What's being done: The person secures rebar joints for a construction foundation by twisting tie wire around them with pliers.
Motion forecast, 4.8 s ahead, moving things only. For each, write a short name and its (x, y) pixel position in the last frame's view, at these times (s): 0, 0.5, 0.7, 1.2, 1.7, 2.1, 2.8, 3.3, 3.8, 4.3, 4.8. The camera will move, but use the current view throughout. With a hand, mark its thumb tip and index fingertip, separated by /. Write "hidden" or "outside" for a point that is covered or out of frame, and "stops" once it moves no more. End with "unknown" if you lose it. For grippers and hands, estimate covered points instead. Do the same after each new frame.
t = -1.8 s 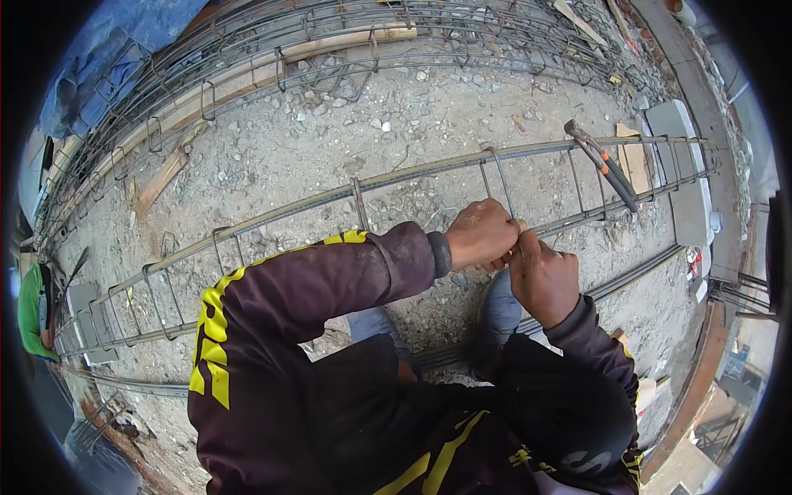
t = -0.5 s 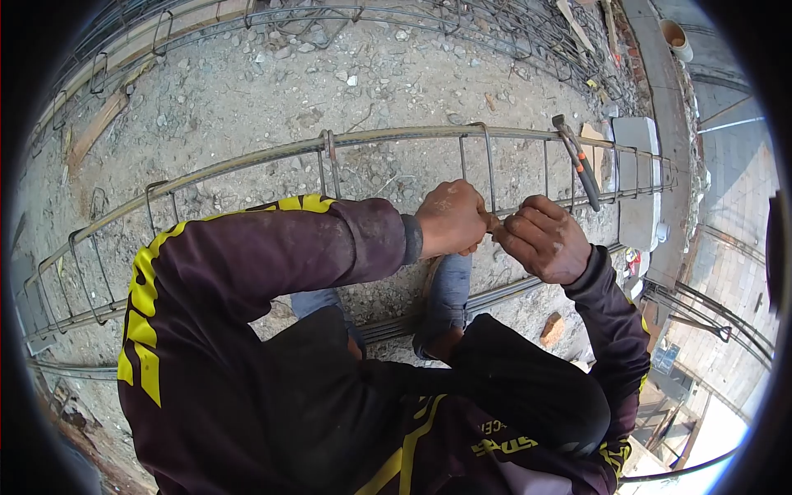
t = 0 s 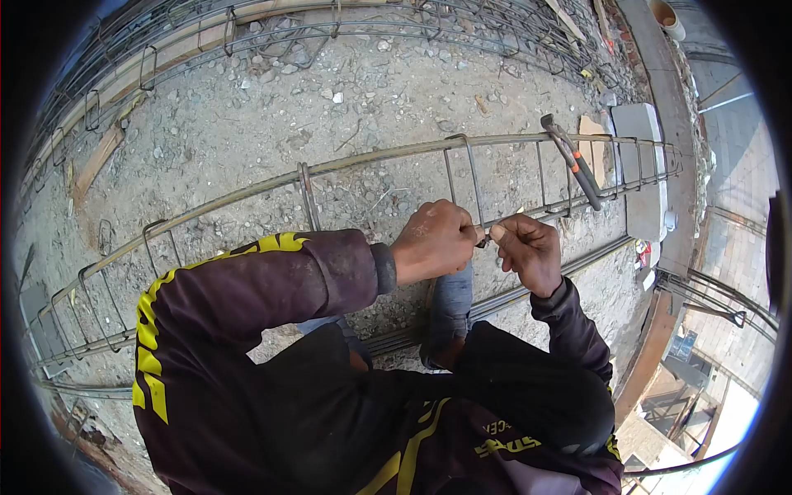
pliers with orange and black handles: (573, 161) (573, 161) (573, 161) (577, 159) (561, 257) (553, 250) (541, 242) (524, 183) (536, 268) (532, 273) (530, 277)
left hand: (478, 233)/(462, 248) (489, 223)/(468, 248) (488, 222)/(466, 246) (489, 203)/(463, 233) (486, 202)/(465, 234) (486, 199)/(464, 236) (485, 200)/(466, 239) (479, 184)/(463, 233) (488, 198)/(464, 245) stops
right hand: (495, 229)/(494, 238) (506, 248)/(499, 233) (541, 233)/(541, 212) (592, 192)/(598, 176) (597, 277)/(578, 237) (614, 264)/(565, 222) (596, 237)/(580, 209) (564, 152)/(538, 138) (559, 315)/(565, 290) (578, 314)/(567, 269) (558, 310)/(547, 275)

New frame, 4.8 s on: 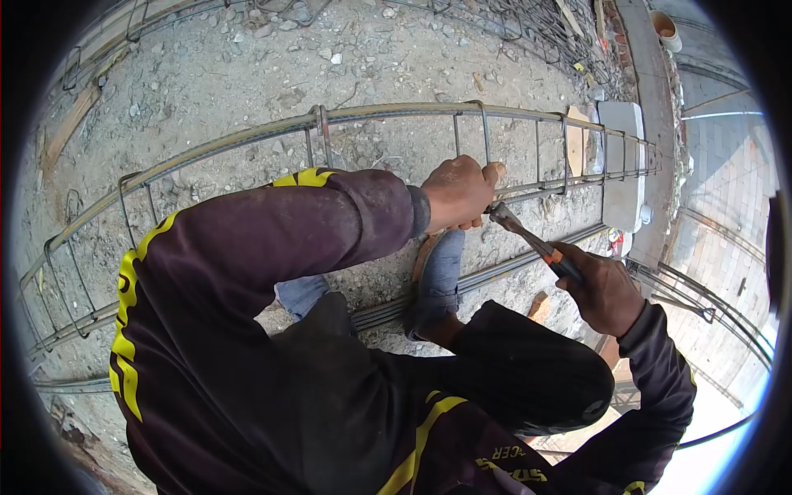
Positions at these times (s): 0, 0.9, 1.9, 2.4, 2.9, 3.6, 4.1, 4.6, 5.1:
pliers with orange and black handles: (542, 249) (495, 258) (492, 256) (505, 273) (590, 219) (578, 198) (547, 282) (534, 293) (537, 253)
short twisted piece of tie wire: (490, 208) (470, 212) (476, 207) hidden hidden hidden (475, 205) (477, 204) (489, 206)
left hand: (502, 168)/(475, 210) (511, 176)/(481, 207) (507, 180)/(473, 205) (524, 246)/(505, 202) (574, 231)/(575, 203) (570, 234)/(554, 195) (526, 266)/(536, 255) (522, 270)/(539, 266) (554, 268)/(563, 262)
right hand: (566, 282)/(556, 248) (486, 280)/(494, 264) (484, 283)/(485, 273) (500, 304)/(495, 298) (634, 219)/(639, 199) (603, 197)/(611, 191) (539, 301)/(551, 290) (520, 323)/(522, 323) (565, 278)/(576, 274)

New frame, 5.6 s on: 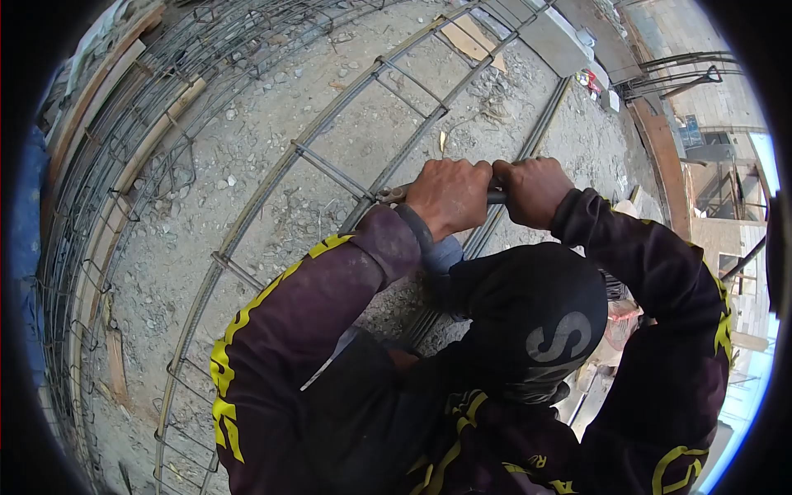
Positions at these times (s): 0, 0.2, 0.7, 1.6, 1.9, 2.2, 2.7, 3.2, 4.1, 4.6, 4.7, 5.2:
pliers with orange and black handles: (445, 194) (487, 188) (486, 193) (461, 206) (470, 209) (455, 162) (389, 104) hidden hidden hidden hidden hidden
folded bundle of grey tie wire: hidden hidden hidden hidden hidden hidden hidden (450, 439) (464, 429) (463, 482) (451, 479) (403, 471)
left hand: (472, 191)/(471, 182) (476, 190)/(474, 180) (491, 212)/(475, 187) (366, 200)/(358, 207) (358, 216)/(354, 207) (292, 243)/(289, 226) (312, 403)/(315, 391) (447, 438)/(462, 437) (460, 416)/(470, 407) outside/(455, 488) outside/(443, 488) (413, 482)/(408, 464)
right hand: (512, 196)/(507, 183) (516, 195)/(506, 184) (514, 204)/(516, 194) (515, 227)/(488, 193) (502, 244)/(481, 232) (476, 188)/(446, 164) (405, 109)/(394, 86) (323, 141)/(279, 121) outside outside outside/(382, 485) (387, 469)/(385, 459)

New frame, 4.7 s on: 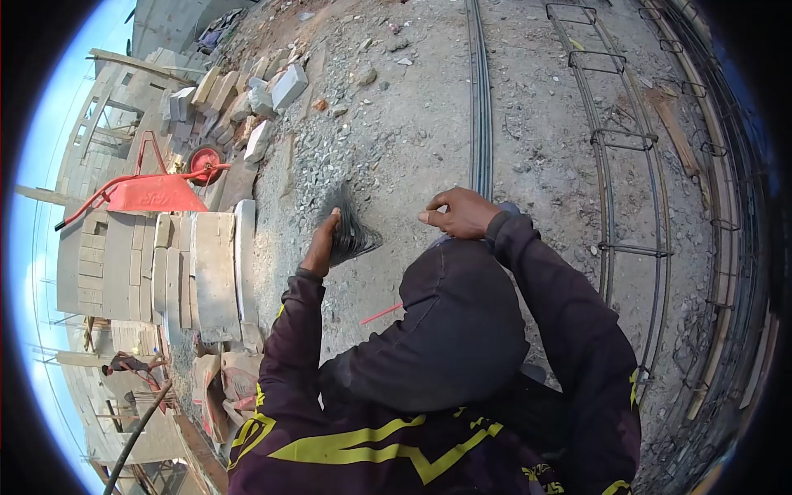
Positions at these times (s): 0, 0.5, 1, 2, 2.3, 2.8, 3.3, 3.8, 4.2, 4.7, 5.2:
folded bundle of grey tie wire: (350, 230) (400, 209) (429, 182) (431, 183) (428, 180) (431, 180) (428, 184) (411, 193) (411, 193) hidden hidden
long strand of tie wire: hidden hidden hidden hidden hidden hidden (449, 165) (519, 130) (660, 23) hidden hidden
left hand: (334, 213)/(350, 213) (387, 207)/(401, 222) (428, 213)/(423, 207) (418, 228)/(408, 214) (418, 228)/(408, 213) (420, 229)/(408, 213) (415, 234)/(403, 223) (393, 244)/(383, 226) (448, 21)/(504, 20) unknown
right hand: (421, 215)/(432, 210) (418, 204)/(421, 208) (461, 174)/(465, 173) (460, 189)/(462, 191) (456, 182)/(454, 183) (456, 187)/(452, 190) (461, 163)/(460, 168) (639, 37)/(618, 29) unknown

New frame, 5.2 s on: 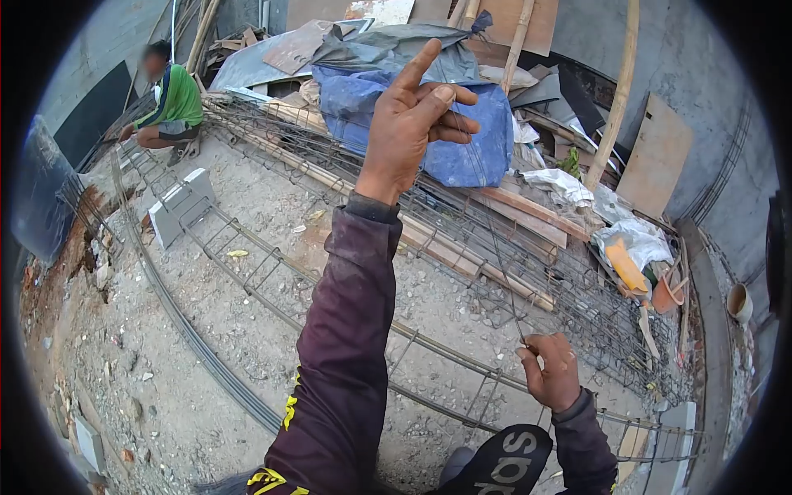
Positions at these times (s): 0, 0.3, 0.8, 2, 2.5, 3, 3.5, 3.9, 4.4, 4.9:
long strand of tie wire: (493, 235) (469, 225) (512, 280) (674, 345) (644, 350) (634, 351) (633, 366) (618, 345) (572, 362) (548, 373)
left hand: (448, 88)/(437, 49) (411, 100)/(416, 75) (475, 156)/(483, 148) (675, 334)/(684, 325) (645, 352)/(653, 343) (637, 352)/(642, 342) (631, 363)/(632, 367) (629, 309)/(633, 317) (547, 215)/(553, 217) (503, 198)/(509, 196)
right hand: (523, 353)/(528, 345) (528, 356)/(529, 336) (514, 411)/(537, 368) (682, 350)/(683, 332) (650, 355)/(646, 345) (640, 353)/(635, 344) (648, 355)/(643, 355) (626, 361)/(609, 352) (565, 489)/(564, 474) outside

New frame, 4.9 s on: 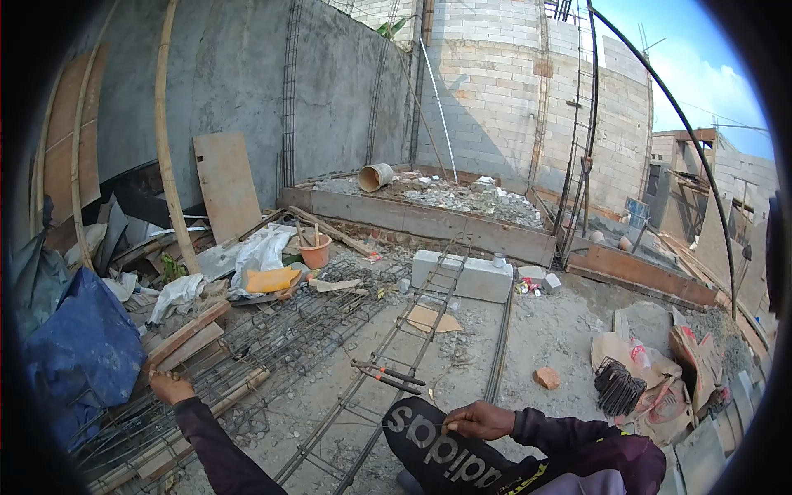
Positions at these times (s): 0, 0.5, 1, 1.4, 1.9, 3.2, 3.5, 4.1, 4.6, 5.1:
long strand of tie wire: (303, 415) (319, 417) (349, 403) (365, 418) (346, 406) (335, 428) (354, 351) (300, 371) (272, 384) (407, 344)
left hand: (150, 370)/(151, 363) (144, 376)/(145, 373) (138, 380)/(132, 377) (144, 400)/(140, 392) (132, 396)/(130, 387) (152, 364)/(154, 358) (173, 344)/(176, 339) (148, 307)/(151, 294) (114, 325)/(115, 315) (305, 328)/(315, 325)
right hand: (451, 426)/(444, 431) (476, 420)/(471, 426) (495, 367)/(493, 378) (510, 381)/(510, 390) (502, 360)/(511, 372) (476, 430)/(480, 435) (511, 310)/(499, 317) (453, 366)/(454, 365) (434, 407)/(435, 420) (534, 242)/(521, 242)

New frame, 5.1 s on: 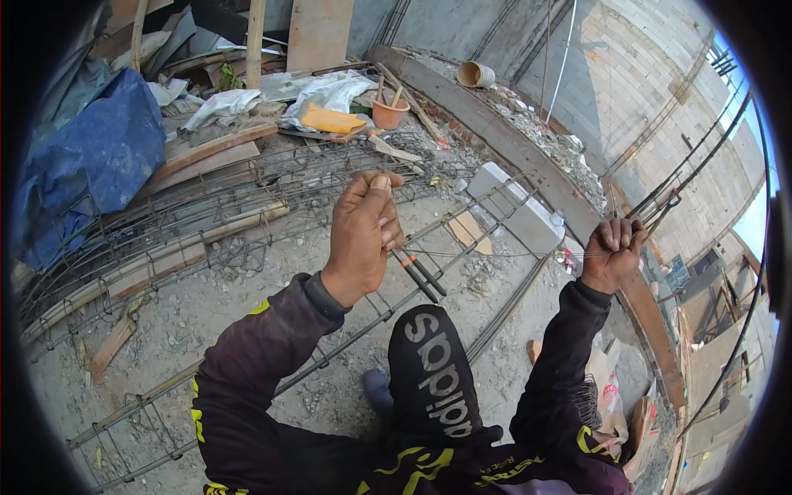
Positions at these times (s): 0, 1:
long strand of tie wire: (489, 254) (417, 289)
left hand: (382, 175)/(397, 177) (253, 78)/(279, 52)
right hand: (647, 235)/(638, 226) (467, 360)/(455, 372)

